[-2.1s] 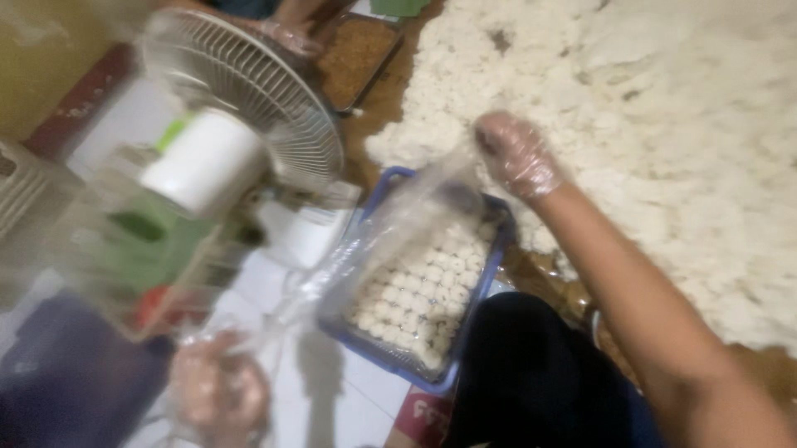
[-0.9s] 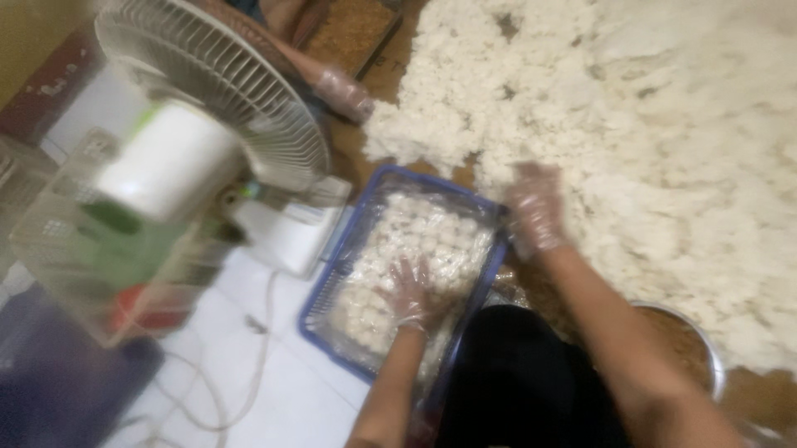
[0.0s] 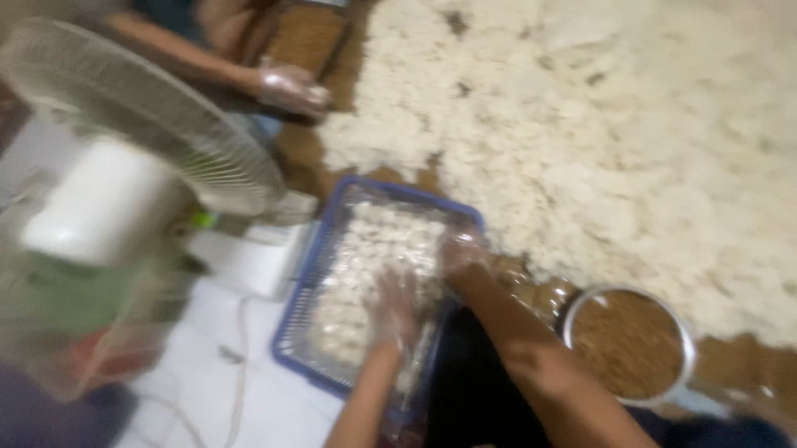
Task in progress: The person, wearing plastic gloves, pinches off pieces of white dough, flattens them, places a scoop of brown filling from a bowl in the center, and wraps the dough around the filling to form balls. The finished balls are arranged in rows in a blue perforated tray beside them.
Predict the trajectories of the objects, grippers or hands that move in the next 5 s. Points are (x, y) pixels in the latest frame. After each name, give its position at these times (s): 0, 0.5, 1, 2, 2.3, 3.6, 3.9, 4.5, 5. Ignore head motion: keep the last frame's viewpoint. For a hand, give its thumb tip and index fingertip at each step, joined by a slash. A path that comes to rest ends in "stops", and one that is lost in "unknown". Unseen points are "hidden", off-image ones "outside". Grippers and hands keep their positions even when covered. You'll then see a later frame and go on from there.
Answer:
white dough ball: hidden hidden hidden (688, 288) (558, 296) (569, 288) (567, 282) (576, 292) (555, 291)
left hand: (407, 307)/(406, 264) (395, 314)/(386, 289) (587, 243)/(581, 229) (565, 256)/(569, 257) (561, 259)/(582, 270) (564, 274)/(555, 270) (570, 272)/(567, 254) (570, 278)/(575, 272) (548, 255)/(562, 277)
right hand: (448, 261)/(457, 257) (587, 248)/(598, 255) (660, 334)/(652, 306) (654, 287)/(660, 297) (557, 300)/(563, 302) (590, 291)/(585, 286) (564, 320)/(567, 319) (601, 293)/(593, 284) (554, 300)/(551, 282)

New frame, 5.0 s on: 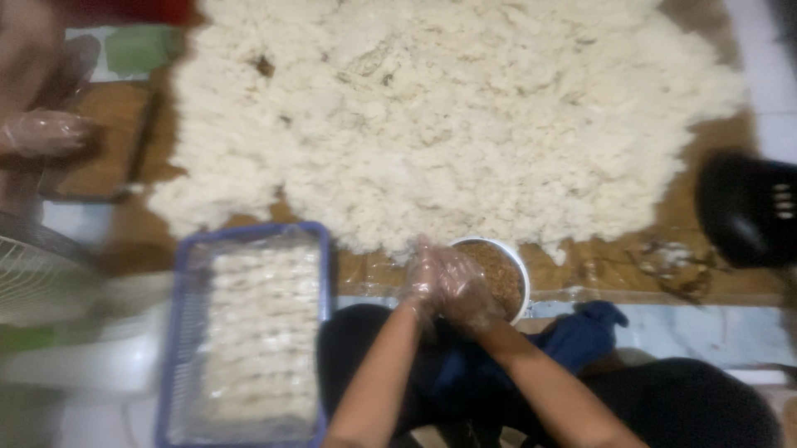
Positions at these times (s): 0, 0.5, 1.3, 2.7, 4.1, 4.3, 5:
white dough ball: (438, 268) (450, 249) (445, 261) (311, 259) hidden hidden hidden
white dough ball: hidden hidden hidden hidden (570, 226) (568, 237) (446, 254)
left hand: (423, 240)/(445, 253) (441, 240)/(450, 241) (439, 238)/(450, 246) (321, 252)/(314, 244) (445, 243)/(443, 241) (445, 243)/(447, 242) (439, 231)/(438, 231)
right hand: (435, 277)/(427, 262) (449, 247)/(442, 228) (460, 269)/(453, 246) (548, 239)/(558, 240) (562, 248)/(565, 251) (556, 244)/(557, 250) (451, 283)/(454, 272)

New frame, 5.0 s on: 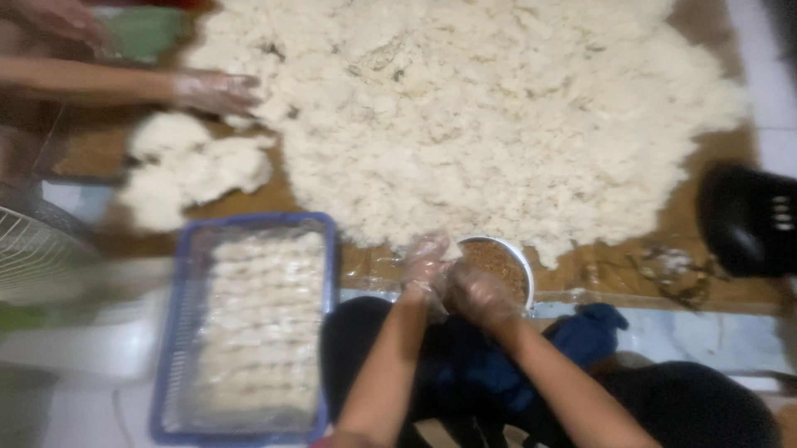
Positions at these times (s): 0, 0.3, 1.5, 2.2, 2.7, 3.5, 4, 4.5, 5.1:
white dough ball: (448, 253) (449, 256) (443, 266) (446, 255) (441, 259) (450, 266) (459, 256) (290, 270) hidden
left hand: (443, 230)/(440, 230) (446, 245)/(436, 238) (437, 238)/(450, 254) (439, 236)/(445, 236) (438, 239)/(442, 248) (441, 245)/(451, 253) (459, 234)/(465, 238) (302, 262)/(300, 261) (335, 242)/(331, 250)
right hand: (452, 282)/(455, 272) (452, 300)/(450, 292) (444, 268)/(440, 253) (453, 262)/(448, 248) (467, 263)/(459, 250) (467, 262)/(458, 247) (462, 268)/(451, 256) (575, 262)/(579, 255) (550, 271)/(557, 262)

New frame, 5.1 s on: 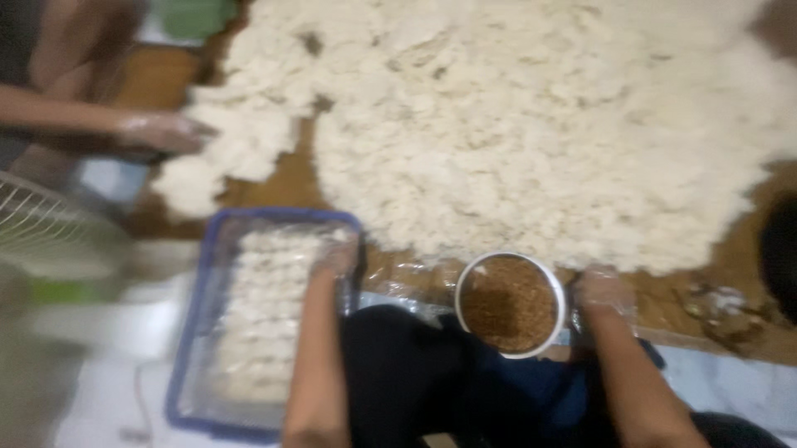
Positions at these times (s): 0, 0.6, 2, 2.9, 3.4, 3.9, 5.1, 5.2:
white dough ball: hidden hidden (477, 272) (478, 267) (486, 266) (475, 273) (482, 264) (476, 246)
left hand: (359, 236)/(354, 242) (455, 233)/(450, 232) (470, 238)/(493, 247) (473, 260)/(480, 250) (479, 253)/(483, 250) (478, 251)/(483, 249) (477, 249)/(483, 257) (470, 243)/(472, 246)
right hand: (580, 288)/(588, 279) (490, 219)/(488, 210) (474, 272)/(475, 260) (490, 272)/(492, 276) (506, 272)/(504, 264) (490, 275)/(490, 262) (496, 247)/(491, 257) (480, 250)/(478, 250)

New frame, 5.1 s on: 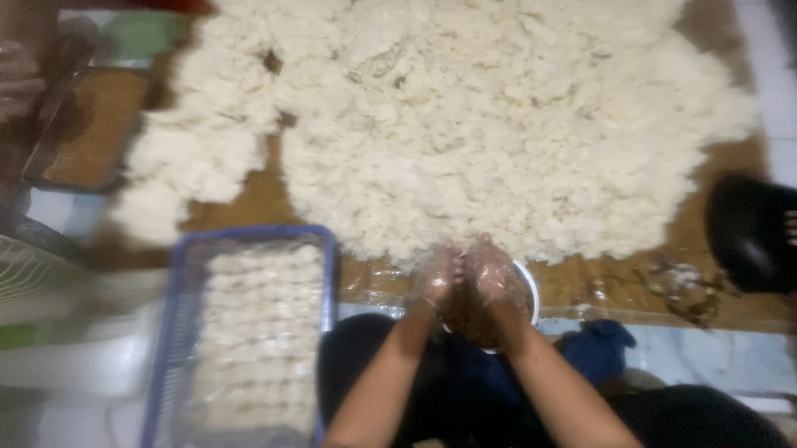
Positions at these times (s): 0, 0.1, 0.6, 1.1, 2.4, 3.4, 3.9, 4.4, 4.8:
white dough ball: (458, 265) (451, 248) (451, 277) (287, 283) hidden hidden hidden hidden hidden
white dough ball: hidden hidden hidden hidden (543, 235) (451, 263) (450, 280) (456, 274) (455, 281)
left hand: (452, 251)/(458, 259) (444, 246)/(447, 249) (466, 257)/(465, 248) (312, 284)/(309, 275) (446, 241)/(458, 238) (452, 257)/(445, 249) (447, 259)/(457, 254) (446, 253)/(460, 258) (445, 243)/(454, 260)
right hand: (469, 248)/(466, 258) (454, 251)/(452, 252) (512, 239)/(514, 231) (544, 265)/(546, 247) (524, 250)/(527, 252) (470, 292)/(482, 291) (462, 267)/(457, 262) (469, 275)/(463, 266) (458, 275)/(453, 264)

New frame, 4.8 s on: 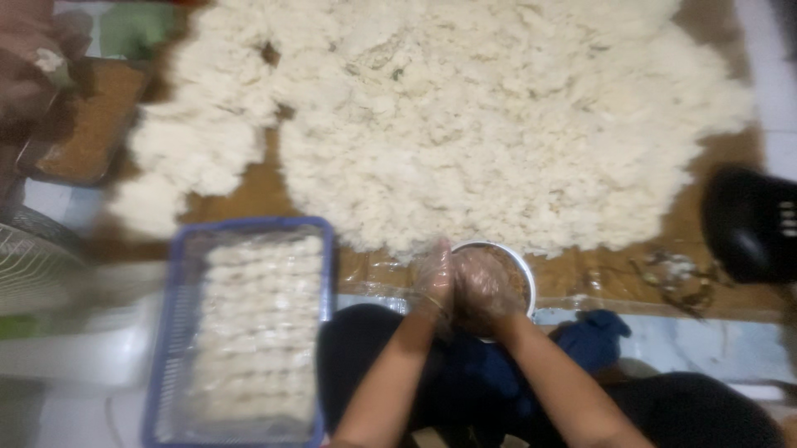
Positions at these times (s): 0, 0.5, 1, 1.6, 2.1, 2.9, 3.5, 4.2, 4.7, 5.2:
white dough ball: (453, 274) (446, 258) (439, 272) (457, 276) (287, 298) hidden hidden hidden hidden hidden
white dough ball: hidden hidden hidden hidden hidden (534, 216) (462, 261) (452, 257) (447, 266) (448, 270)
left hand: (443, 236)/(452, 253) (442, 243)/(442, 238) (454, 254)/(452, 253) (474, 261)/(477, 254) (310, 291)/(310, 290) (453, 242)/(455, 236) (450, 236)/(470, 242) (449, 245)/(446, 237) (443, 247)/(456, 239) (436, 238)/(454, 255)
right hand: (456, 267)/(451, 257) (455, 261)/(451, 249) (466, 254)/(463, 246) (473, 213)/(475, 201) (484, 218)/(489, 207) (519, 213)/(517, 208) (468, 256)/(463, 244) (486, 276)/(486, 277) (464, 258)/(458, 252) (447, 270)/(441, 249)

